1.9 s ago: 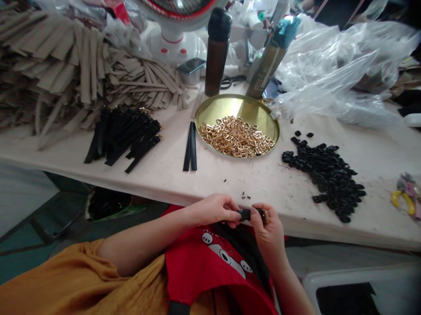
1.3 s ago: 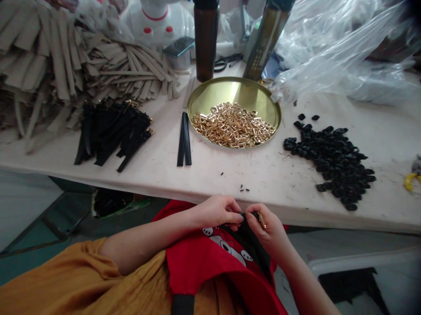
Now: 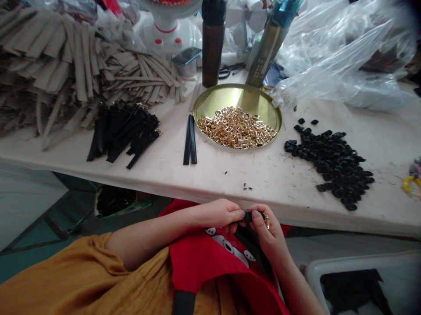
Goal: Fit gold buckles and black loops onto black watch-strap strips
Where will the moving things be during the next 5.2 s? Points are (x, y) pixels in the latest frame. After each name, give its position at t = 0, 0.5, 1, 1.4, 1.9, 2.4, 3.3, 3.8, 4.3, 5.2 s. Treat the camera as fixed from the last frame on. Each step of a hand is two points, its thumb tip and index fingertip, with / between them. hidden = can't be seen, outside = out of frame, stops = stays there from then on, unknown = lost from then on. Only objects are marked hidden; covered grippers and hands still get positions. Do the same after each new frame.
black watch strap with gold buckle: (247, 217) (247, 212) (250, 212) (250, 216) (246, 220) (248, 215) (247, 173) stops
black strap strip: (193, 141) (193, 141) (193, 141) (193, 141) (193, 141) (193, 141) (193, 141) (193, 141) (183, 133) (238, 179)
left hand: (244, 216)/(238, 229) (250, 215)/(241, 224) (253, 217)/(245, 222) (254, 224)/(246, 235) (248, 225)/(244, 235) (250, 214)/(244, 225) (179, 150)/(176, 146) (190, 137)/(181, 126) (179, 137)/(183, 130) (251, 175)/(250, 177)
right hand: (254, 212)/(249, 212) (256, 208)/(251, 206) (259, 211)/(254, 207) (257, 214)/(252, 211) (252, 217)/(246, 214) (253, 210)/(244, 201) unknown

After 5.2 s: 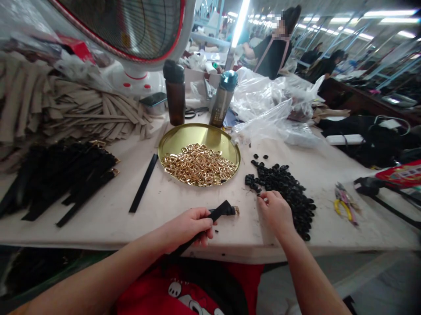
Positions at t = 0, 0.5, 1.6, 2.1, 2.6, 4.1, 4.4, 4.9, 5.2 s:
black strap strip: (204, 227) (198, 255) (218, 243) (219, 240) (215, 230) (209, 227) (210, 224) (205, 218) (203, 216)
black keeper loop: (259, 195) (233, 224) (223, 240) (226, 239) hidden hidden hidden hidden hidden
left hand: (214, 225)/(213, 226) (212, 247)/(218, 245) (215, 247)/(211, 265) (215, 244)/(211, 260) (214, 235)/(212, 250) (214, 234)/(217, 226) (214, 226)/(216, 227) (209, 220)/(210, 222) (208, 219)/(208, 223)
right hand: (260, 198)/(261, 200) (233, 223)/(235, 224) (224, 241)/(222, 234) (230, 239)/(224, 229) (224, 234)/(226, 230) (239, 223)/(235, 220) (272, 201)/(272, 202) (271, 200)/(268, 196) (265, 194)/(264, 190)

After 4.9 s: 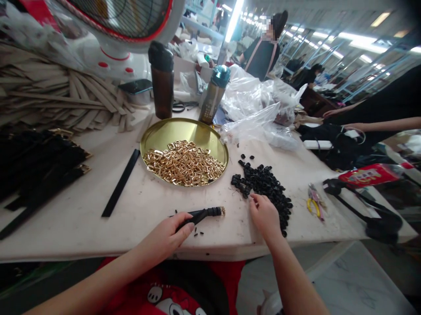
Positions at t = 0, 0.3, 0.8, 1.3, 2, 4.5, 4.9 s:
black keeper loop: hidden hidden hidden hidden hidden (248, 160) (209, 217)
right hand: (255, 200)/(252, 196) (250, 194)/(249, 190) (244, 201)/(240, 192) (242, 188)/(239, 188) (237, 180)/(242, 172) (247, 159)/(246, 160) (214, 215)/(212, 219)

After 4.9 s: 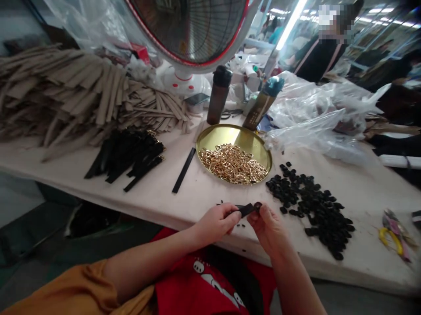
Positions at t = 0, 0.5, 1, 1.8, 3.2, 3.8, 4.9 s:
black strap strip: (241, 212) (235, 234) (236, 233) (239, 237) (219, 200) (233, 223) (247, 285)
black keeper loop: (257, 207) (249, 231) (244, 233) hidden hidden hidden hidden
gold buckle: hidden hidden hidden hidden (257, 171) (243, 227) (246, 291)
left hand: (240, 215)/(239, 220) (233, 235)/(230, 244) (238, 235)/(237, 244) (240, 242)/(238, 248) (221, 202)/(218, 207) (232, 229)/(233, 234) (243, 295)/(238, 294)
right hand: (263, 205)/(259, 210) (248, 226)/(250, 228) (248, 230)/(248, 229) (240, 235)/(239, 234) (256, 172)/(257, 172) (247, 220)/(243, 210) (257, 287)/(251, 290)

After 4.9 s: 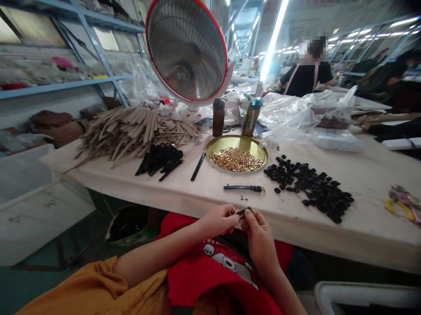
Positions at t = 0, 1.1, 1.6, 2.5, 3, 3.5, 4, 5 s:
black strap strip: (242, 214) (227, 209) (221, 202) (227, 198) (238, 203) (245, 205) (244, 203) (243, 199)
gold buckle: (241, 218) (225, 215) (218, 207) (223, 202) (233, 204) (239, 208) (239, 206) (236, 196)
left hand: (239, 218)/(237, 221) (220, 212)/(222, 220) (214, 203)/(216, 211) (221, 200)/(221, 206) (230, 204)/(231, 212) (236, 206)/(236, 213) (238, 206)/(235, 210) (239, 200)/(240, 199)
right hand: (247, 212)/(246, 219) (229, 209)/(231, 215) (220, 203)/(224, 211) (228, 196)/(230, 207) (233, 202)/(236, 207) (240, 204)/(241, 208) (240, 203)/(241, 206) (243, 200)/(239, 201)

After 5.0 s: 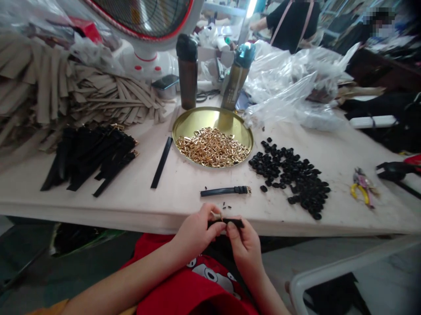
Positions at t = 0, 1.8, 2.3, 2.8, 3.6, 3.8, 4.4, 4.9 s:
black strap strip: (227, 223) hidden hidden (213, 237) (219, 238) (220, 239) (221, 245) (222, 247)
gold buckle: (218, 217) hidden hidden (230, 236) (232, 238) (231, 240) (240, 245) (242, 247)

